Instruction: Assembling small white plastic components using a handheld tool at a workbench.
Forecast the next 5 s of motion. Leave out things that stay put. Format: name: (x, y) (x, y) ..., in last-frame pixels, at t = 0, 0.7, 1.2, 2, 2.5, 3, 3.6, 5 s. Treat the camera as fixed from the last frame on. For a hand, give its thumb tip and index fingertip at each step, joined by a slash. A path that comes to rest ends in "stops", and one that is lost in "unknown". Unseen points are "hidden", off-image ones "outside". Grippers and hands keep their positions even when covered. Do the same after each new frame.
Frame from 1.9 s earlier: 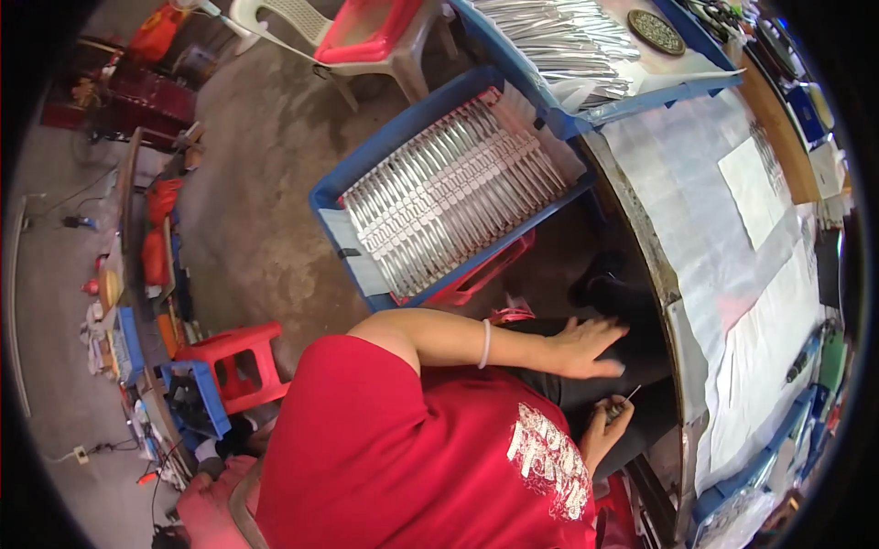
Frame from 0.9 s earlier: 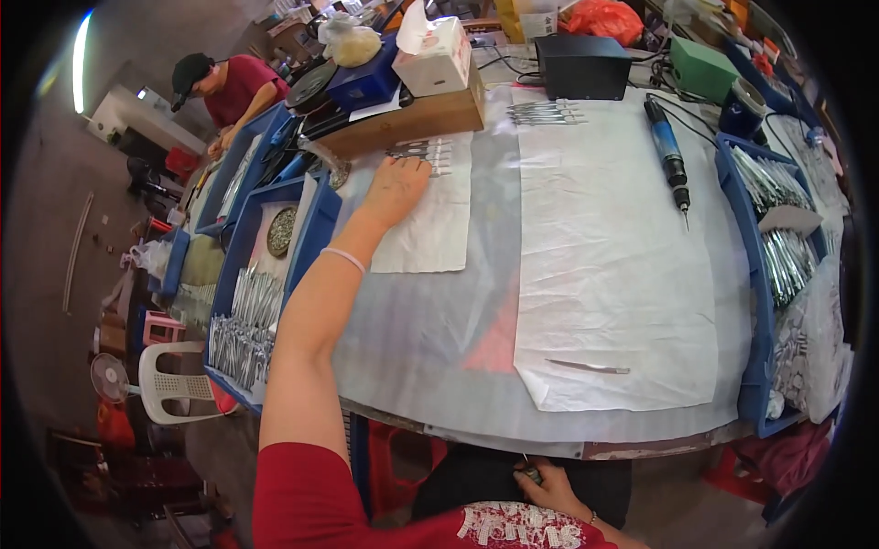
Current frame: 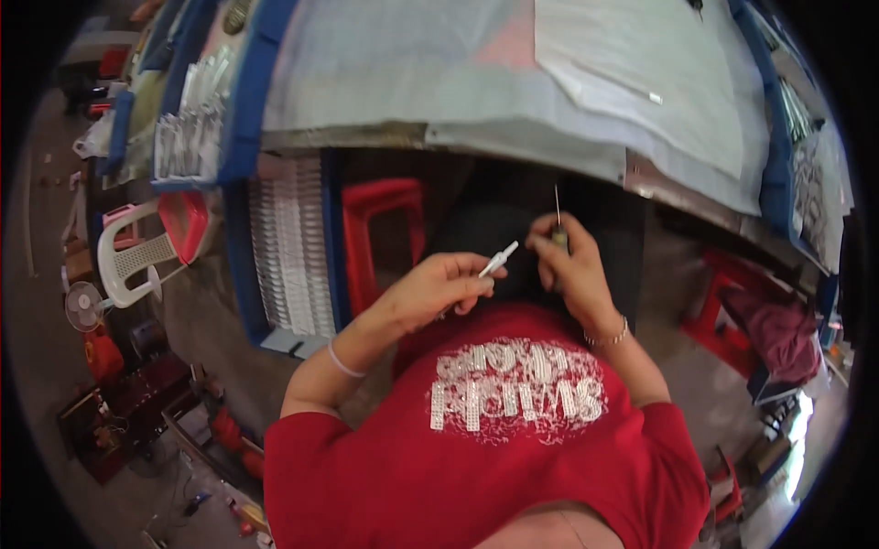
small screwdriver with wrapped handle: (559, 233) (551, 271) (550, 267) (547, 262) (545, 257) (544, 253) (542, 248) (536, 251)
metal drawing compass with white head: (490, 269) (492, 249) (499, 248) (502, 252) (501, 249) (507, 243) (511, 237) (506, 242)
left hand: (488, 280)/(502, 275) (499, 253)/(512, 263) (504, 252)/(513, 267) (505, 257)/(502, 268) (506, 255)/(500, 258) (510, 251)/(502, 254) (513, 245)/(505, 247) (510, 247)/(508, 256)
right hand: (537, 241)/(536, 234) (558, 291)/(557, 254) unknown

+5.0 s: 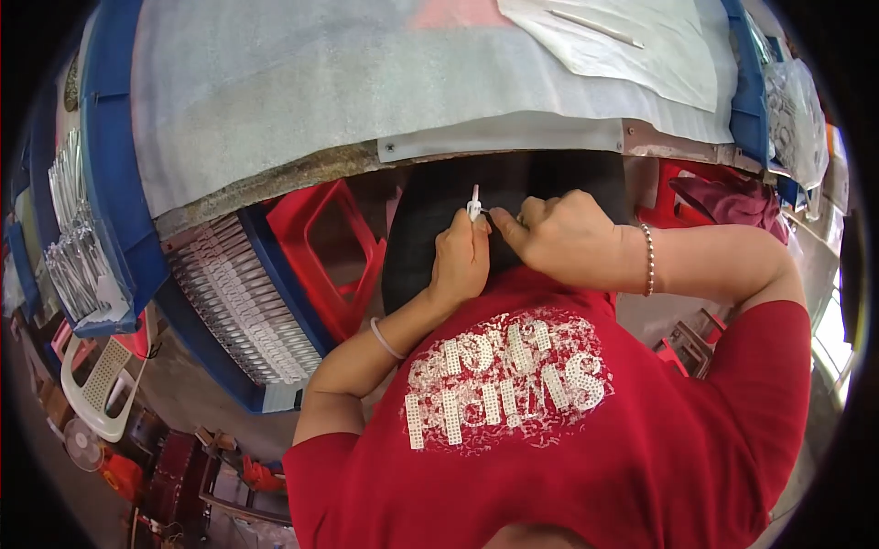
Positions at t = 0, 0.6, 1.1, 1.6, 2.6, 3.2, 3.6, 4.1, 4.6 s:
small screwdriver with wrapped handle: (516, 220) (516, 211) (528, 224) (514, 217) (517, 218) (527, 219) (515, 218) (530, 203) (527, 209)
right hand: (535, 241)/(504, 217) (529, 232)/(498, 207) (536, 250)/(517, 215) (541, 241)/(524, 215) (533, 244)/(502, 216) (531, 245)/(516, 208) (540, 249)/(521, 220) (520, 224)/(513, 205) (522, 234)/(505, 209)

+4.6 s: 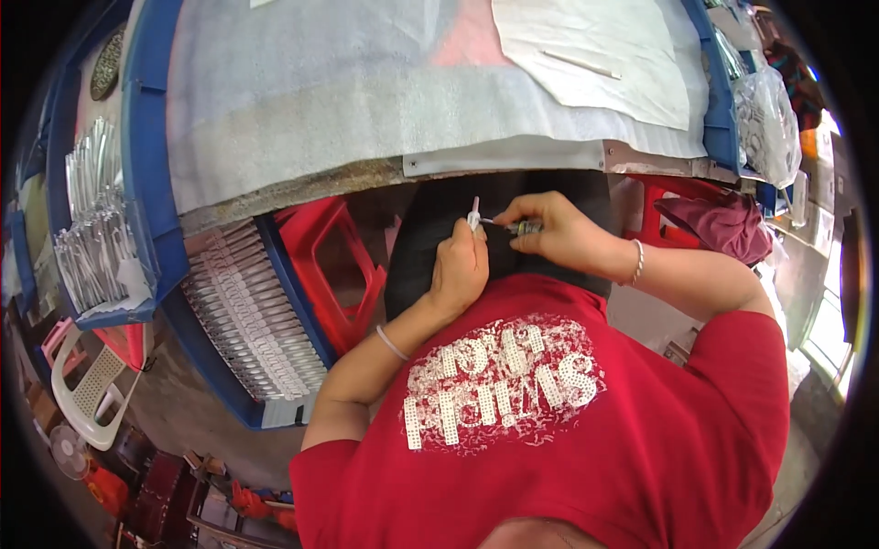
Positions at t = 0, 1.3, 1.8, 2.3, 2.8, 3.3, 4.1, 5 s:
small screwdriver with wrapped handle: (522, 226) (557, 256) (557, 256) (557, 256) (557, 256) (557, 256) (557, 256) (547, 252)
metal drawing compass with white head: (472, 224) (490, 254) (503, 253) (498, 251) (494, 258) (494, 243) (482, 267) (466, 249)
left hand: (477, 231)/(478, 236) (495, 262)/(495, 253) (499, 260)/(501, 254) (493, 262)/(493, 255) (489, 269)/(490, 263) (486, 258)/(487, 245) (483, 266)/(500, 251) (478, 244)/(490, 251)
right hand: (519, 247)/(502, 225) (484, 284)/(484, 291) (494, 286)/(500, 299) (487, 286)/(494, 299) (482, 294)/(490, 306) (475, 283)/(482, 299) (478, 299)/(476, 312) (556, 277)/(546, 240)

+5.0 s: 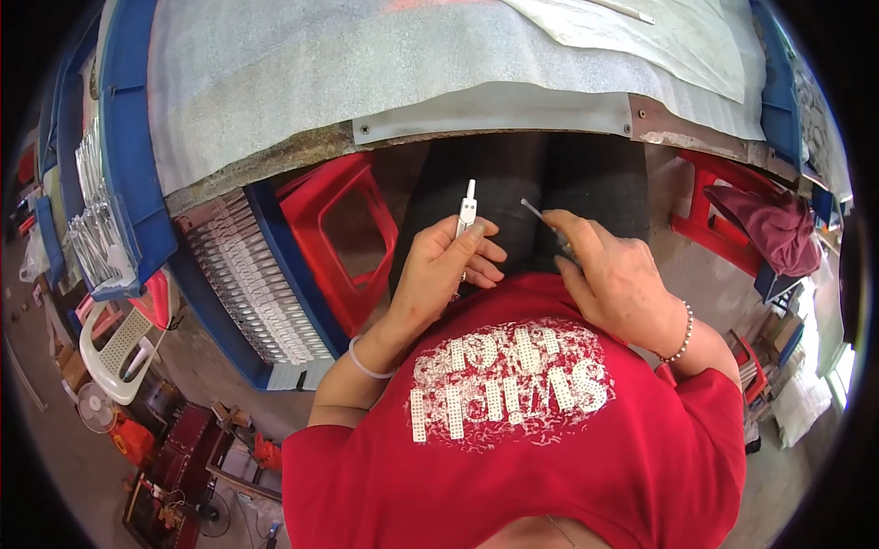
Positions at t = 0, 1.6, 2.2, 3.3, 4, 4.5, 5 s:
small screwdriver with wrapped handle: (560, 236) (513, 218) (512, 212) (532, 210) (513, 202) (508, 208) (524, 214)
metal drawing compass with white head: (466, 225) (479, 210) (482, 203) (475, 206) (478, 200) (476, 202) (469, 194)
left hand: (479, 221)/(495, 229) (489, 216)/(488, 222) (490, 213)/(483, 216) (485, 212)/(491, 227) (485, 207)/(488, 212) stops
right hand: (568, 268)/(556, 222) (532, 245)/(518, 213) (522, 229)/(510, 202) (545, 233)/(528, 204) (528, 223)/(501, 192) (532, 232)/(503, 201) (544, 224)/(526, 205)

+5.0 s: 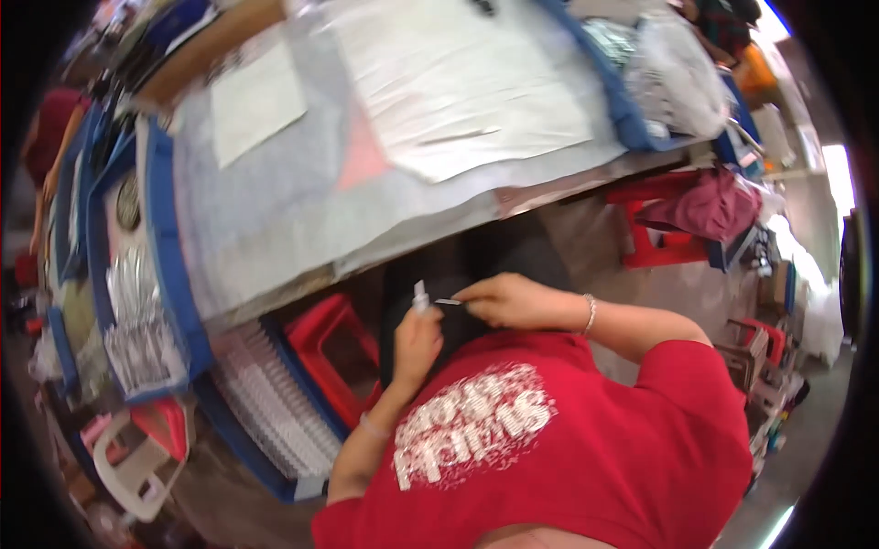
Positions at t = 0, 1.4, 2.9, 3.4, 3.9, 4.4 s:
small screwdriver with wrapped handle: (459, 303) hidden (474, 320) stops
metal drawing compass with white head: (420, 303) hidden (461, 320) (431, 325) (414, 335) hidden
small crumpled white cloth: (658, 130) (440, 302) (485, 254) (639, 119) hidden hidden
left hand: (427, 313)/(437, 316) (447, 334)/(444, 318) (456, 334)/(454, 318) (424, 337)/(422, 315) (417, 344)/(436, 322) (368, 390)/(319, 343)
right hand: (472, 304)/(458, 297) (473, 293)/(464, 283) (502, 266)/(492, 256) (662, 134)/(670, 122) (675, 110)/(669, 101) (368, 387)/(359, 387)

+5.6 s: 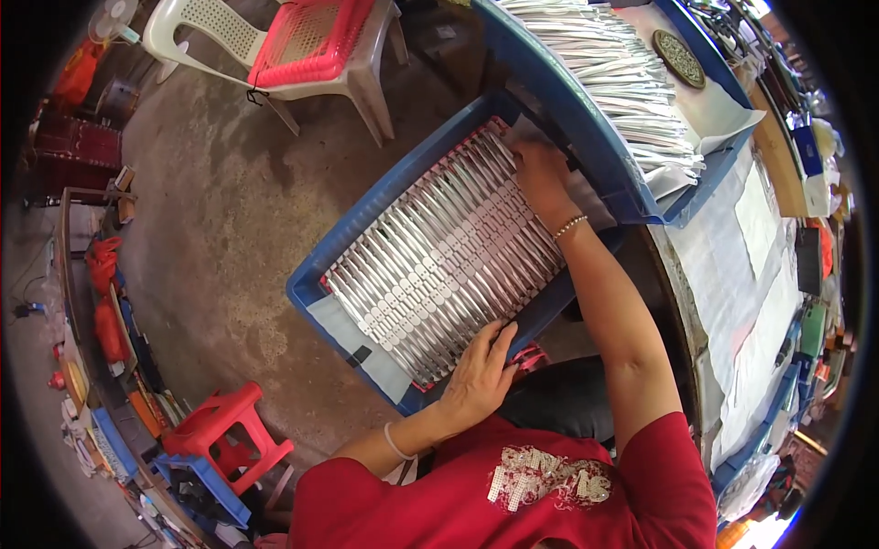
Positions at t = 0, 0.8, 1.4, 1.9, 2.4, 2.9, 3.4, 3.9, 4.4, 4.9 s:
small screwdriver with wrapped handle: (621, 442) (621, 442) (636, 423) (620, 420) (627, 418) (653, 435) (663, 431) (647, 453) (648, 440) (637, 440)
metal drawing compass with white head: hidden hidden hidden hidden (783, 264) (616, 425) (614, 437) (620, 412) (616, 410) (608, 403)
left hand: (514, 365)/(511, 324) (521, 377)/(531, 345) (706, 410)/(730, 392) (752, 175)/(753, 177) (779, 261)/(787, 260) (614, 436)/(609, 435) (614, 441)/(602, 450) (624, 417)/(614, 428) (617, 418)/(608, 428) (608, 411)/(599, 410)
right hand: (517, 156)/(516, 150) (634, 394)/(651, 373) (624, 427)/(633, 416) (613, 422)/(618, 407) (616, 423)/(624, 412) (638, 429)/(640, 424) (654, 424)/(650, 422) (631, 465)/(651, 449) (634, 459)/(650, 445) (629, 442)/(633, 431)

